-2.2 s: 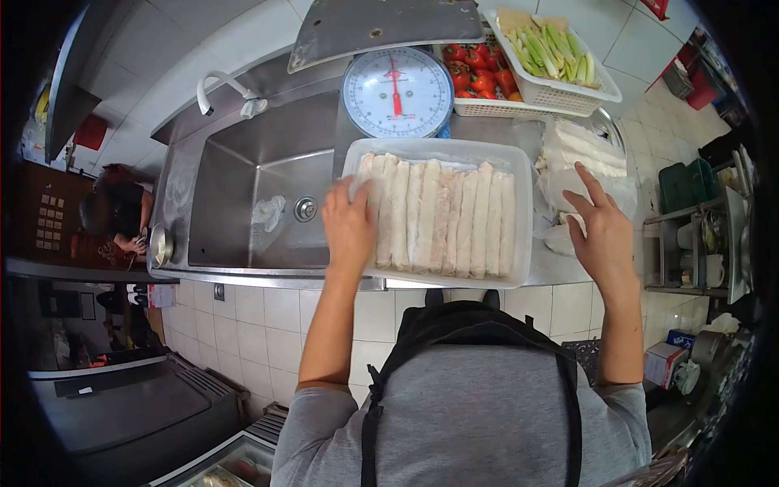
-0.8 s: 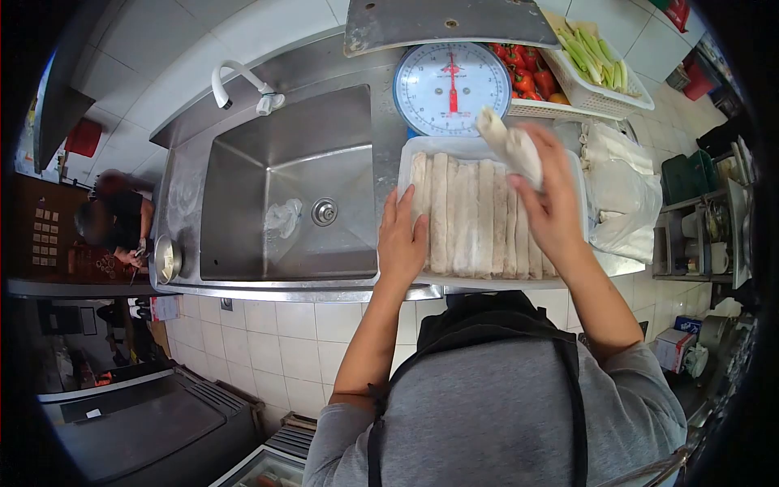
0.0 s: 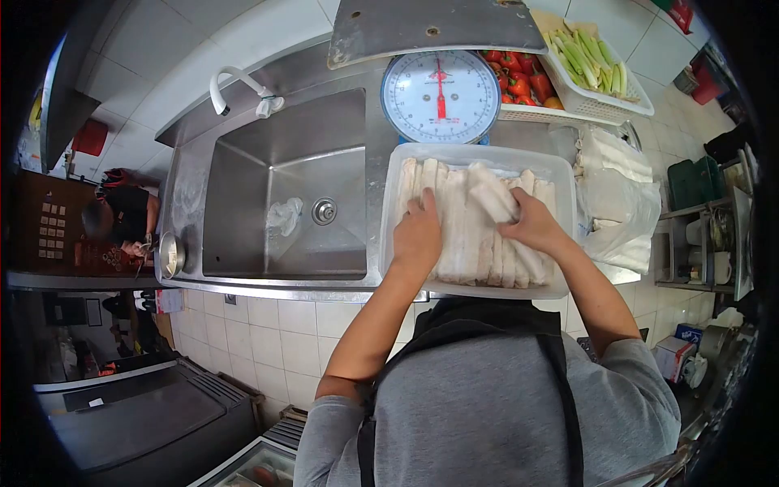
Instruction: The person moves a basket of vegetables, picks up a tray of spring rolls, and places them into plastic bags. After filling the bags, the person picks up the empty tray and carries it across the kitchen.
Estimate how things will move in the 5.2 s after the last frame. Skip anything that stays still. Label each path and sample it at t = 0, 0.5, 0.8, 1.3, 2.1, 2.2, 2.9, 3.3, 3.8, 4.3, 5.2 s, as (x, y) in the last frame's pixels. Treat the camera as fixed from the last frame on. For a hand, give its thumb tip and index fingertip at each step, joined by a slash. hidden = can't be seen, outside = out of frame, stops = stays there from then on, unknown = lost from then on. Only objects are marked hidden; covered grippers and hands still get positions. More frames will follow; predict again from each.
clear plastic bag: (621, 219) (621, 219) (621, 219) (621, 219) (621, 219) (621, 219) (621, 219) (621, 219) (621, 219) (621, 219) (643, 234)
bunch of white spring rolls: (505, 217) (524, 218) (522, 227) (527, 205) (484, 224) (498, 230) (494, 227) (504, 228) (496, 229) (513, 246) (603, 237)
left hand: (435, 229)/(425, 192) (488, 241)/(493, 219) (390, 222)/(381, 199) (394, 229)/(384, 201) (392, 229)/(385, 201) (392, 229)/(384, 200) (486, 222)/(481, 178) (508, 233)/(507, 202) (481, 204)/(471, 185) (491, 274)/(519, 221) (597, 262)/(587, 235)
right hand: (502, 227)/(504, 201) (517, 219)/(513, 190) (491, 202)/(491, 155) (410, 183)/(411, 166) (432, 167)/(432, 154) (467, 188)/(469, 153) (500, 275)/(523, 217) (510, 276)/(530, 214) (517, 278)/(532, 216) (528, 268)/(534, 219) (634, 258)/(637, 222)

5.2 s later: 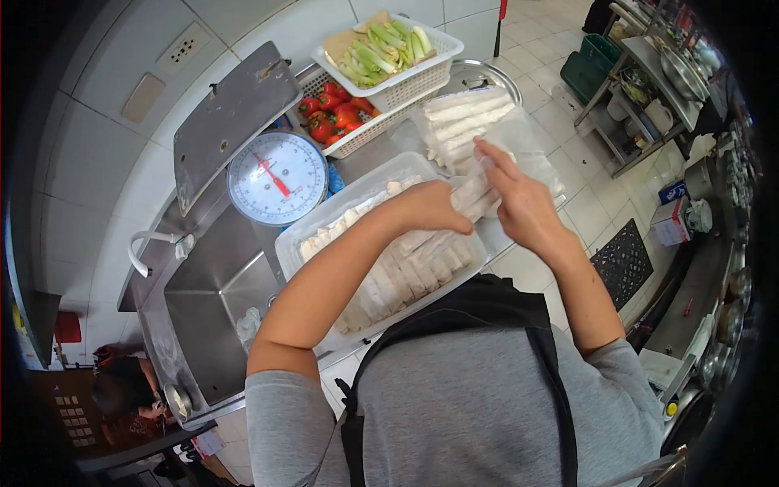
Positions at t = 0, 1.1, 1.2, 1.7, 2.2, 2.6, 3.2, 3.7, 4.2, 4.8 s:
clear plastic bag: (517, 164) (512, 172) (512, 174) (476, 179) stops
bunch of white spring rolls: (469, 201) (471, 175) (471, 175) hidden hidden hidden hidden hidden hidden hidden
bunch of white spring rolls: hidden hidden hidden (386, 248) (386, 248) (386, 248) (363, 258) (346, 268) (377, 231) (400, 232)
left hand: (468, 230)/(456, 209) (397, 173)/(398, 156) (334, 200)/(332, 184) (314, 287)/(282, 266) (308, 287)/(283, 267) (306, 283)/(284, 267) (305, 281)/(286, 265) (303, 282)/(283, 270) (304, 284)/(282, 272) (366, 245)/(357, 226)
right hand: (508, 199)/(483, 165) (497, 193)/(472, 156) (486, 196)/(466, 167) (408, 209)/(400, 198) (363, 225)/(364, 206) (361, 220)/(362, 207) (356, 222)/(351, 205) (352, 251)/(344, 233) (360, 169)/(363, 163) (398, 194)/(392, 183)

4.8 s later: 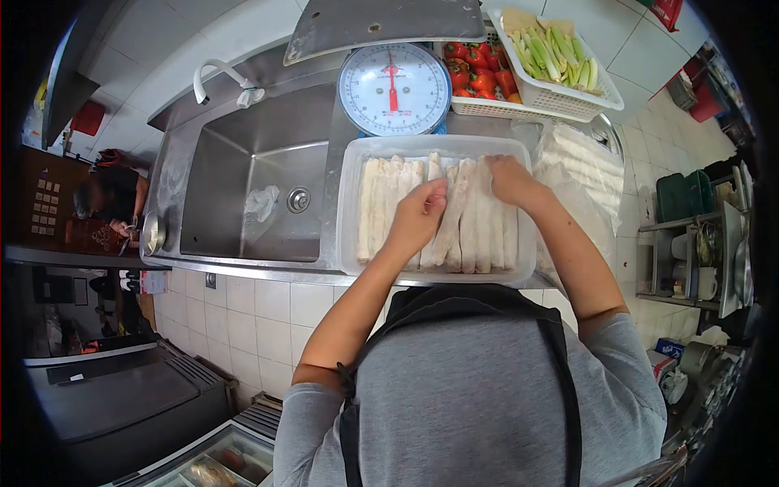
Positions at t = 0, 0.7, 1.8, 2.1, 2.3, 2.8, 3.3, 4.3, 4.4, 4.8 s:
clear plastic bag: (582, 222) (582, 222) (582, 222) (582, 222) (582, 222) (582, 222) (582, 222) (576, 259) (578, 260) (582, 256)
bunch of white spring rolls: (477, 213) (477, 219) (434, 204) (426, 199) (421, 193) (419, 162) (427, 179) (574, 223) (577, 223) (589, 224)
left hand: (440, 203)/(443, 182) (437, 227)/(417, 198) (319, 214)/(316, 201) (373, 209)/(358, 189) (422, 224)/(409, 188) (404, 213)/(394, 161) (411, 214)/(412, 170) (524, 249)/(532, 220) (555, 249)/(566, 230) (563, 233)/(575, 224)
right hand: (490, 179)/(490, 166) (475, 181)/(491, 165) (463, 157)/(463, 155) (454, 155)/(452, 149) (448, 195)/(448, 169) (491, 151)/(482, 142) (497, 187)/(491, 174) (600, 249)/(589, 202) (597, 246)/(585, 195) (608, 241)/(600, 193)

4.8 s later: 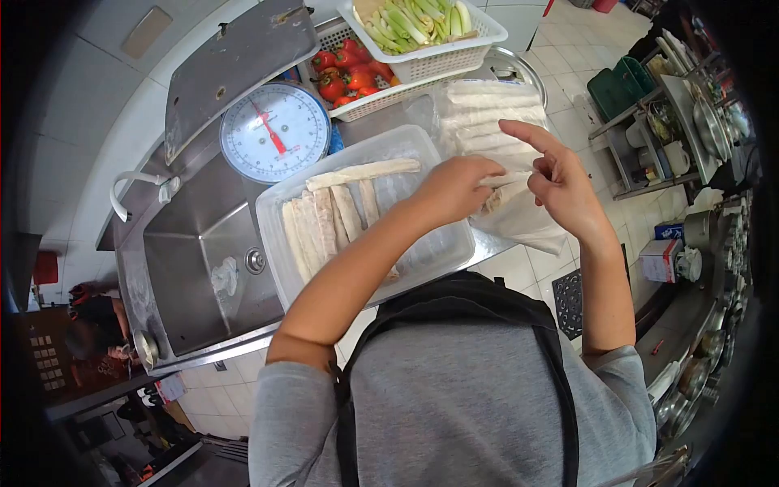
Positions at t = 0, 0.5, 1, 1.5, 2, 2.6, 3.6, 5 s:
clear plastic bag: (517, 213) (513, 189) (523, 197) (493, 186) (494, 220) (554, 195) (489, 210) (519, 195)
bunch of white spring rolls: (351, 205) (351, 205) (351, 205) (351, 205) (351, 205) (351, 205) (352, 243) (404, 238)
left hand: (491, 196)/(501, 179) (487, 159)/(500, 152) (490, 139)/(513, 136) (491, 209)/(488, 197) (479, 246)/(482, 241) (532, 279)/(537, 269) (348, 198)/(344, 183) (414, 254)/(425, 222)
right hand: (536, 188)/(505, 142) (533, 211)/(518, 187) (575, 247)/(572, 245) (511, 179)/(504, 176) (500, 185)/(498, 182) (631, 182)/(604, 144) (496, 184)/(466, 156) (503, 222)/(489, 160)

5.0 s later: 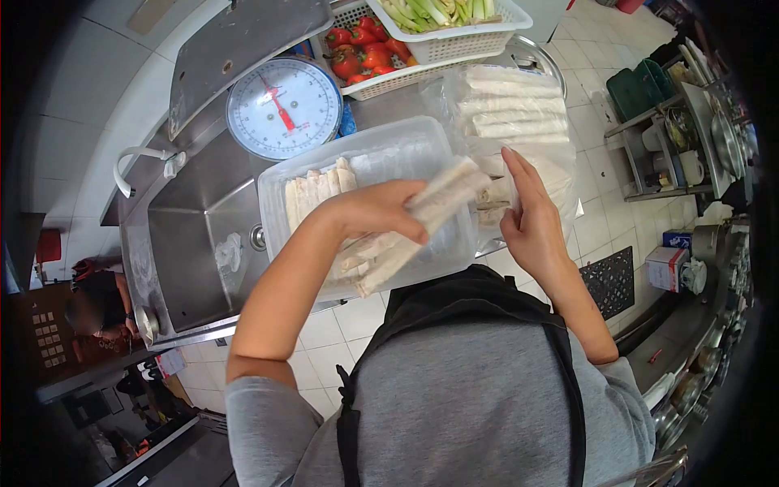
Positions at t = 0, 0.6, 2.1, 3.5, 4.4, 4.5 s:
clear plastic bag: (536, 189) (563, 182) (546, 188) (510, 192) stops
bunch of white spring rolls: (314, 197) (314, 197) (314, 197) (325, 230) (357, 210) (366, 210)
left hand: (423, 242)/(436, 209) (532, 206)/(534, 184) (499, 172)/(499, 152) (289, 219)/(254, 205) stops
right hand: (517, 216)/(507, 150) (527, 206)/(518, 139) (521, 199)/(520, 136) (333, 227)/(348, 206) (377, 179)/(376, 165) (381, 178)/(381, 168)

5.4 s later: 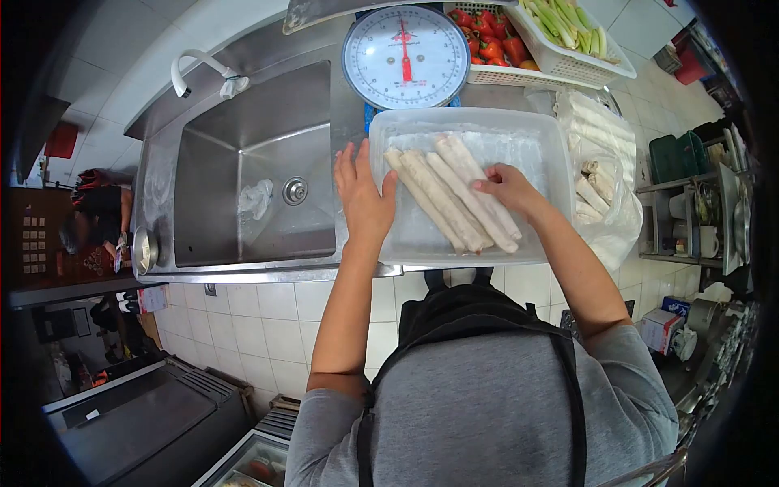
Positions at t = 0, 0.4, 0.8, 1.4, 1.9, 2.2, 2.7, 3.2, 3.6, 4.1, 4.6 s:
bunch of white spring rolls: (456, 195) (501, 133) (478, 159) (454, 193) (446, 191) (443, 193) (469, 172) (476, 188) (479, 188) (504, 152) (484, 158)
right hand: (472, 188)/(481, 180) (499, 135)/(493, 133) (499, 184)/(505, 154) (483, 202)/(488, 179) (477, 191)/(468, 180) (460, 210)/(469, 172) (485, 195)/(482, 165) (478, 221)/(486, 197) (479, 220)/(483, 199) (529, 186)/(528, 137) (506, 192)/(505, 152)

